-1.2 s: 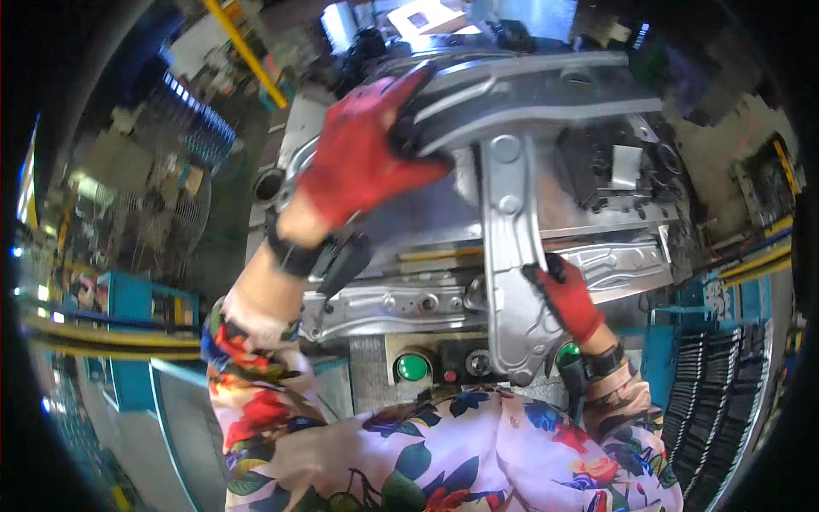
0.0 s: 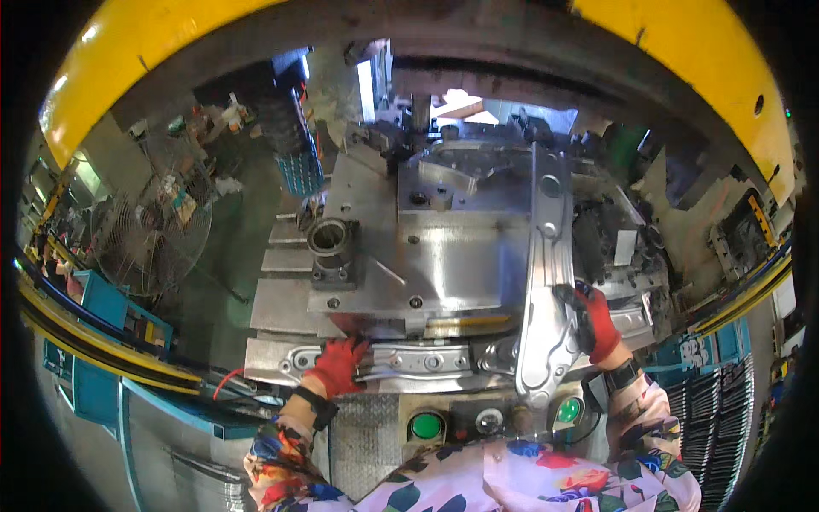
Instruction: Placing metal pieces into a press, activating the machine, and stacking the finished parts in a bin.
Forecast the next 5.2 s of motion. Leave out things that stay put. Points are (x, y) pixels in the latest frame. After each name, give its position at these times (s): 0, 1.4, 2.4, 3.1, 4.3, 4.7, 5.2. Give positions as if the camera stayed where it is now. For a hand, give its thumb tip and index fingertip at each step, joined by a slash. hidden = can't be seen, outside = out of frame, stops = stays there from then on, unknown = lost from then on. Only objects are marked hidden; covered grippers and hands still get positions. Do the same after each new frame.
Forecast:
stamped metal bracket: (549, 275) (520, 167) (511, 162) stops
stamped metal bracket: hidden hidden hidden hidden (658, 315) (545, 295) (481, 299)
left hand: (361, 390)/(363, 344) (331, 421)/(318, 403) (416, 432)/(400, 412) (419, 427)/(403, 407) (363, 425)/(351, 410) (346, 397)/(338, 374) (462, 166)/(450, 125)
right hand: (567, 292)/(558, 285) (478, 155)/(485, 138) (563, 413)/(565, 409) (563, 409)/(565, 403) (627, 379)/(635, 360) (562, 288)/(553, 294) (500, 319)/(499, 320)

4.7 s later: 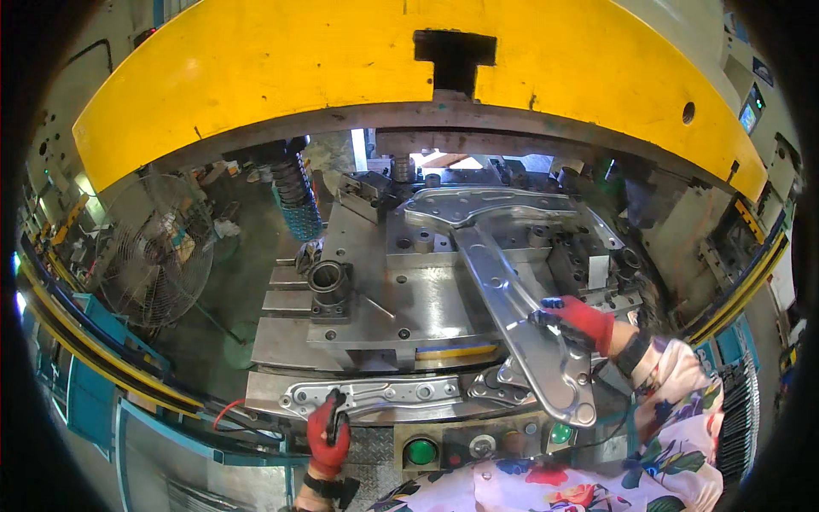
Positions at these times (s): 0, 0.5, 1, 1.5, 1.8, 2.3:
stamped metal bracket: (490, 204) (490, 204) (498, 197) (509, 197) (433, 351) (385, 393)
stamped metal bracket: (525, 323) (466, 330) (457, 319) (490, 340) (515, 311) (530, 328)
left hand: (343, 423)/(335, 400) (443, 211)/(431, 174) (484, 221)/(479, 179) (500, 221)/(505, 174) (368, 396)/(377, 325) (358, 418)/(360, 376)
right hand: (540, 314)/(533, 321) (485, 348)/(485, 349) (471, 350)/(470, 351) (508, 364)/(514, 364) (541, 351)/(541, 347) (550, 344)/(548, 340)

